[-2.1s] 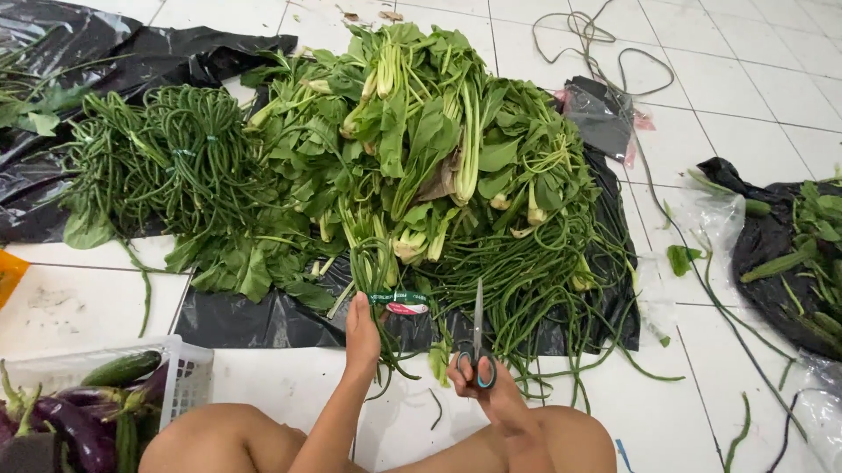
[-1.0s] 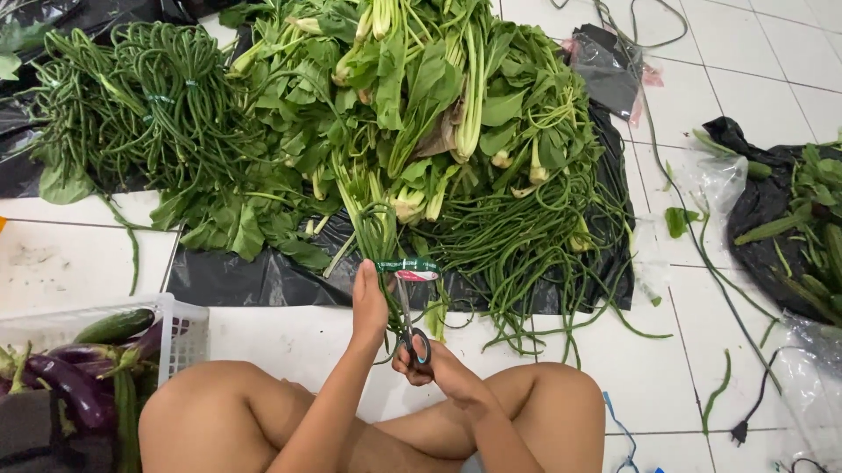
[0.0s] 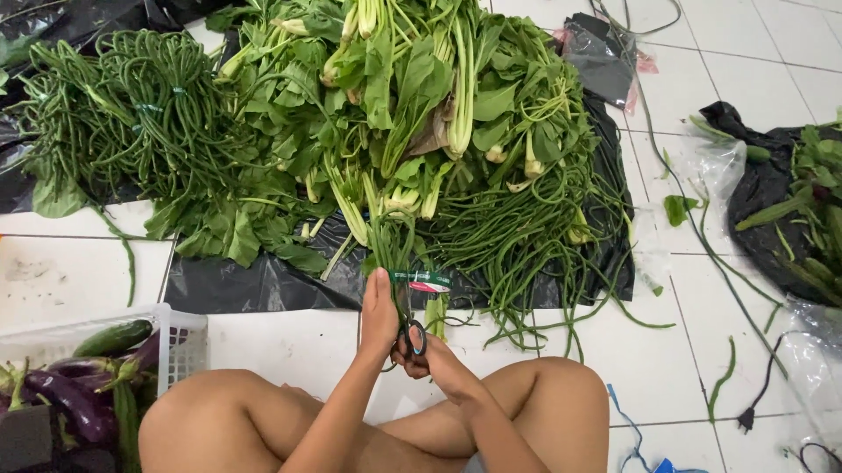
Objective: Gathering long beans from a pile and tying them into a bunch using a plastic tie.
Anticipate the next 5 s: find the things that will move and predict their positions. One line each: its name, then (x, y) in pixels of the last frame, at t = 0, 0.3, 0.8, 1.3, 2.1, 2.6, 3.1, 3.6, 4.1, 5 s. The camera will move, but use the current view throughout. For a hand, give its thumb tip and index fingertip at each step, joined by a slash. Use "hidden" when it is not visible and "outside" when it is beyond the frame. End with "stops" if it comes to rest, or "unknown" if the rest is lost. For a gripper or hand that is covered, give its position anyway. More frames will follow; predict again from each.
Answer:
tied bunch of long beans: (391, 272) (392, 272) (391, 268) (379, 267) (369, 269) (377, 260) (337, 281) (284, 299) (217, 140) (208, 89)
roll of green tape: (429, 281) (431, 280) (432, 277) (455, 296) (459, 311) (465, 309) stops
left hand: (377, 271)/(388, 268) (379, 272)/(392, 272) (382, 273)/(393, 269) (360, 263)/(385, 273) (377, 268)/(351, 258) (379, 268)/(384, 258) (333, 286)/(331, 266) (281, 300)/(267, 278) (209, 271)/(215, 259) (471, 289)/(469, 281)
right hand: (413, 323)/(407, 352) (415, 323)/(408, 352) (414, 322)/(410, 350) (407, 325)/(403, 353) (409, 337)/(430, 336) (456, 380)/(432, 324) (339, 349)/(332, 303) (283, 350)/(275, 312) (199, 159)/(208, 133) (471, 288)/(465, 280)

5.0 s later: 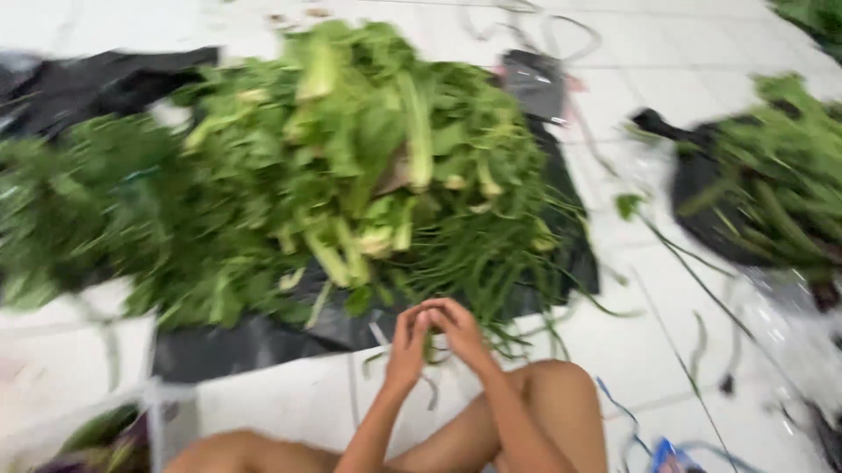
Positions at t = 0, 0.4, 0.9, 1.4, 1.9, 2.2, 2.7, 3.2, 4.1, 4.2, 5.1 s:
handful of long beans: hidden hidden (444, 256) (470, 213) (411, 283) (372, 303) (365, 302) (293, 275) (389, 298) (394, 300) (364, 305)
left hand: (426, 315)/(425, 307) (433, 289)/(426, 281) (450, 266)/(440, 265) (465, 202)/(465, 209) (412, 299)/(419, 311) (359, 331)/(373, 319) (361, 315)/(376, 327) (305, 306)/(331, 300) (389, 316)/(402, 325) (393, 316)/(406, 325) (352, 306)/(369, 319)
right hand: (428, 314)/(421, 307) (439, 312)/(435, 311) (454, 308)/(455, 325) (466, 284)/(474, 286) (462, 274)/(466, 265) (457, 291)/(444, 280) (371, 380)/(371, 380) (447, 303)/(447, 295) (439, 306)/(455, 288) (439, 306)/(458, 289) (370, 387)/(363, 383)

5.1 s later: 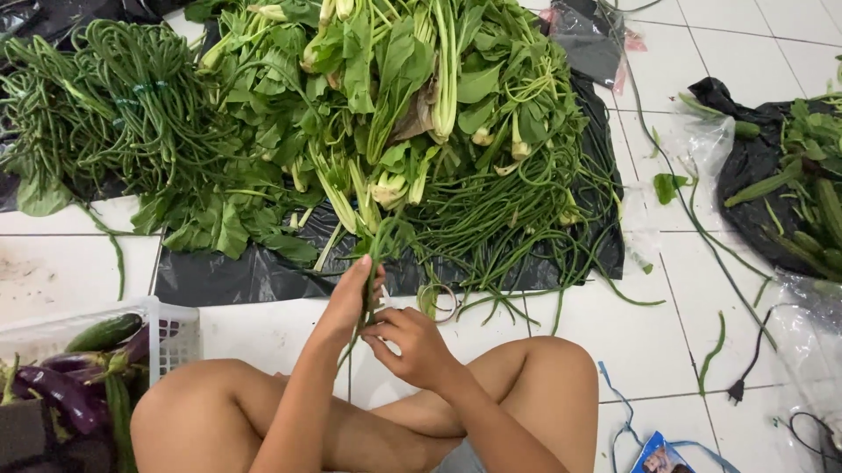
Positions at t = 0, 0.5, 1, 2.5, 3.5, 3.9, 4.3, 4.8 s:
handful of long beans: (376, 260) (359, 242) (342, 244) (384, 259) (421, 279) (399, 271) (379, 249) (437, 241)
left hand: (363, 258)/(379, 275) (345, 250)/(362, 266) (332, 257)/(352, 264) (373, 268)/(382, 277) (398, 312)/(394, 340) (368, 296)/(366, 323) (329, 266)/(335, 274) (368, 281)/(348, 303)
right hand: (372, 342)/(365, 337) (386, 331)/(388, 331) (446, 262)/(451, 256) (351, 333)/(358, 329) (428, 262)/(429, 225) (431, 288)/(438, 300) (436, 294)/(456, 316) (565, 266)/(529, 288)

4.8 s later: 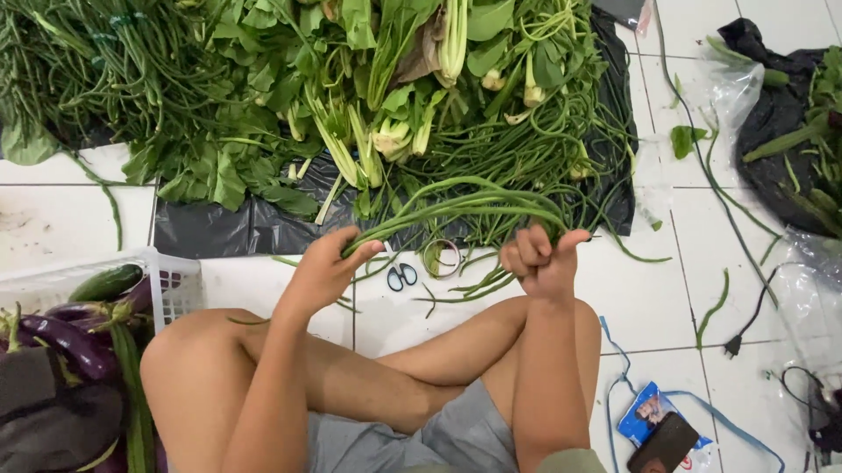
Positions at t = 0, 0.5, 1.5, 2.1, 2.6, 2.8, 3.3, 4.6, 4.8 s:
roll of green tape: (442, 259) (442, 259) (442, 259) (442, 259) (442, 259) (442, 259) (444, 256) (423, 248) (419, 260)
handful of long beans: (454, 202) (416, 158) (404, 212) (381, 205) (397, 214) (392, 211) (321, 200) (391, 237) (378, 231)
left hand: (379, 243)/(357, 264) (338, 204)/(359, 233) (408, 229)/(405, 224) (388, 219)/(393, 209) (418, 247)/(411, 246) (415, 246)/(419, 235) (342, 218)/(344, 237) (415, 260)/(402, 272) (409, 251)/(392, 260)
right hand: (590, 235)/(549, 256) (492, 223)/(470, 252) (404, 252)/(400, 217) (386, 260)/(385, 226) (405, 257)/(391, 268) (403, 266)/(388, 266) (440, 241)/(439, 244) (433, 237)/(430, 242) (431, 235)/(421, 245)

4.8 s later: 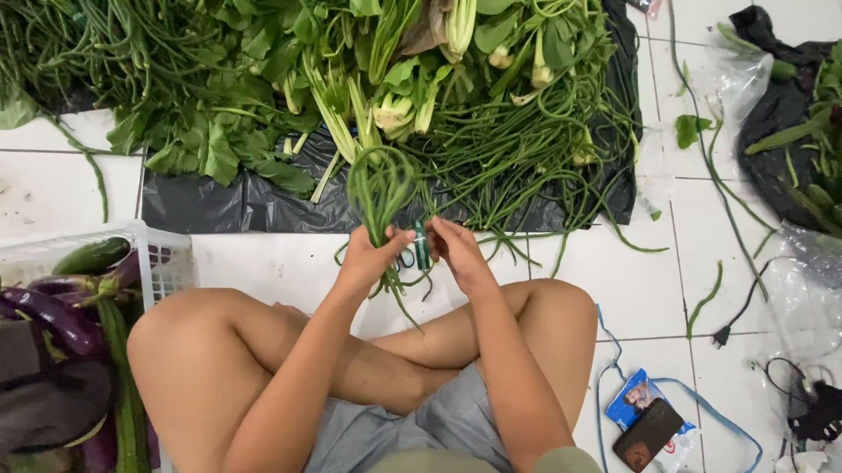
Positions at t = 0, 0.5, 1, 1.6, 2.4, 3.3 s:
roll of green tape: (421, 244) (394, 231) (409, 218) (399, 221) (398, 228) (411, 235)
handful of long beans: (380, 213) (350, 205) (374, 208) (359, 202) (366, 196) (385, 199)
left hand: (412, 235)/(394, 243) (382, 206)/(365, 223) (407, 225)/(393, 238) (397, 216)/(376, 229) (393, 204)/(385, 218) (405, 208)/(405, 225)
right hand: (434, 218)/(423, 228) (410, 231)/(402, 243) (417, 210)/(414, 224) (401, 238)/(404, 236) (402, 246)/(410, 252) (414, 232)/(418, 245)

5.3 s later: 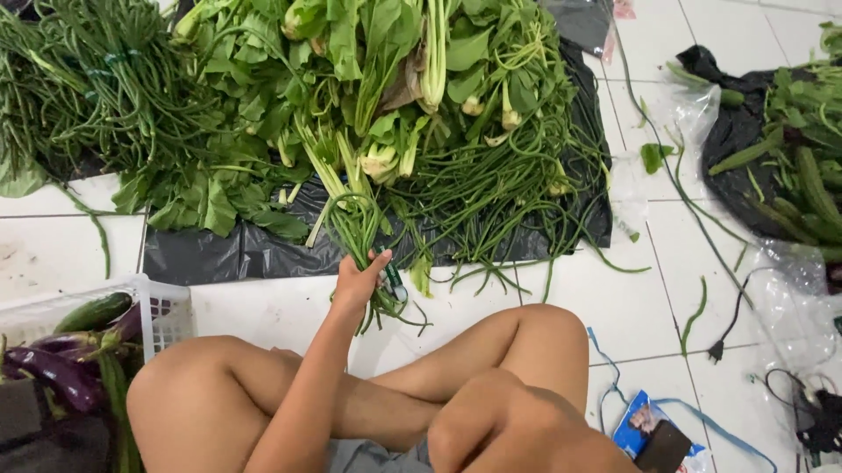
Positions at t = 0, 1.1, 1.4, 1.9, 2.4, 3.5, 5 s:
roll of green tape: (391, 276) (385, 272) (392, 266) (391, 265) (390, 268) (389, 263) (382, 260)
left hand: (385, 252)/(375, 263) (377, 254)/(364, 267) (389, 261)/(374, 274) (391, 264)/(369, 274) (389, 266)/(364, 276) (391, 261)/(365, 269) (384, 256)/(371, 271)
right hand: outside (389, 274)/(394, 282) (394, 269)/(395, 277) (393, 273)/(390, 275) (390, 278)/(385, 279) (394, 272)/(389, 274) (393, 270)/(400, 265)

